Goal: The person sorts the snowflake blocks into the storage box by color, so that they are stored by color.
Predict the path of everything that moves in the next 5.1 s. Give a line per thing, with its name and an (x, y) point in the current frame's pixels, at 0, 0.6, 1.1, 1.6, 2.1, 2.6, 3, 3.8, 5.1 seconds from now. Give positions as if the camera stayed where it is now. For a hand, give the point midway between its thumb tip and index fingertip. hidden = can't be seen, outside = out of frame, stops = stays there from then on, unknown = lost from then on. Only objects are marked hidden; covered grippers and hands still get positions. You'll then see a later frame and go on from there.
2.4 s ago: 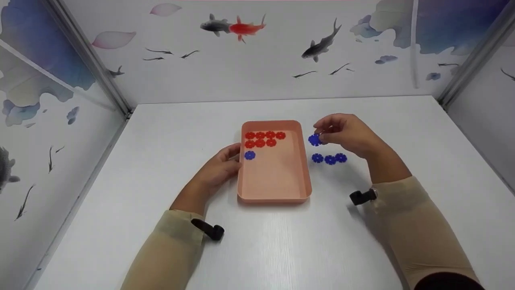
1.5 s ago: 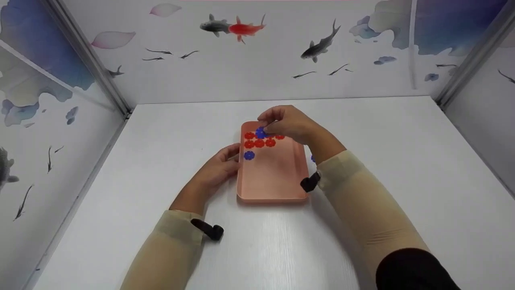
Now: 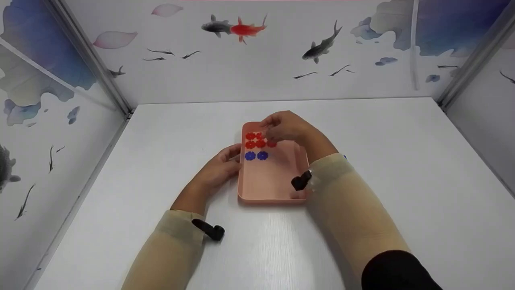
blue snowflake block: (341, 159) (341, 159) (341, 159) (341, 159) (340, 158) (343, 156) (343, 154) (327, 147) (273, 144)
right hand: (267, 132) (297, 132) (327, 138) (340, 146) (342, 157) (343, 157) (344, 156) (331, 141) (277, 137)

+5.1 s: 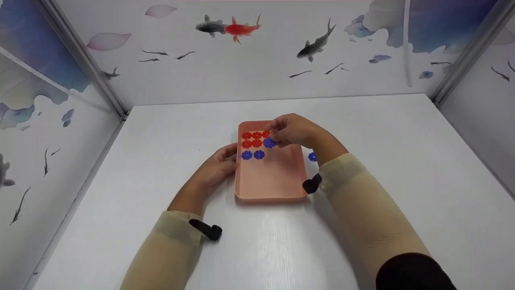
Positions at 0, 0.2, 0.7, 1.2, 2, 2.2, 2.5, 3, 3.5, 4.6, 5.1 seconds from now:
blue snowflake block: (270, 143) (267, 144) (270, 151) stops
blue snowflake block: (326, 158) (326, 158) (326, 158) (326, 158) (326, 158) (326, 158) (326, 158) (326, 158) (326, 158) (329, 157) (314, 146)
right hand: (273, 136) (269, 138) (271, 143) (269, 143) (289, 136) (305, 139) (319, 141) (327, 149) (329, 156) (330, 155) (316, 141)

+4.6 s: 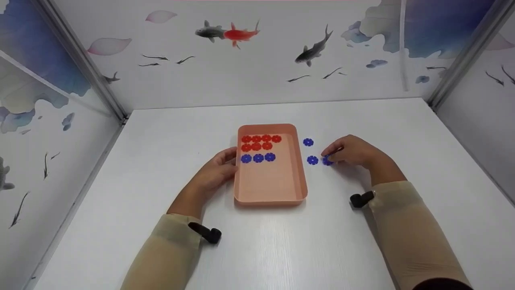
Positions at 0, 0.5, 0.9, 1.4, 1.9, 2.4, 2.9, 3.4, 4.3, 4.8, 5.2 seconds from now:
blue snowflake block: (327, 160) (312, 149) (286, 145) (274, 147) (277, 152) (278, 156) stops
right hand: (329, 158) (314, 145) (289, 140) (275, 141) (275, 145) (274, 147) (276, 138) (293, 131) (311, 139) (311, 142) (315, 138)

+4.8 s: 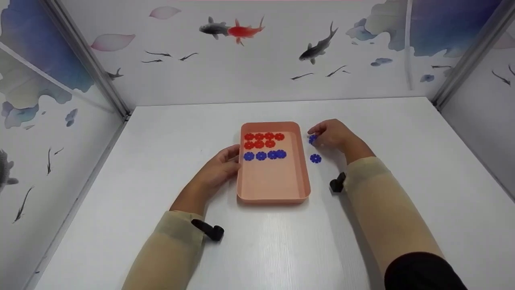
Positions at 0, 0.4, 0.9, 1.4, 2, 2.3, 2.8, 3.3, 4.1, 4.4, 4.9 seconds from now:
blue snowflake block: (313, 139) (314, 140) (306, 128) (268, 131) (247, 146) (248, 159) (249, 165) stops
right hand: (315, 140) (318, 136) (311, 123) (272, 126) (250, 140) (250, 151) (251, 156) (247, 143) (296, 134) (311, 138) (316, 153)

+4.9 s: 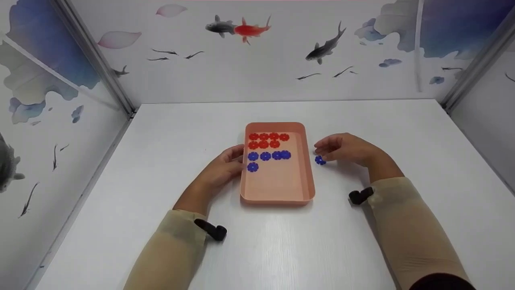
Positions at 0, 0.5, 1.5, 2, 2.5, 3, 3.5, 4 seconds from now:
blue snowflake block: (320, 160) (320, 159) (324, 153) (313, 145) (284, 143) (263, 143) (262, 159) (264, 168)
right hand: (321, 154) (322, 160) (328, 151) (316, 140) (288, 137) (265, 138) (265, 151) (265, 153)

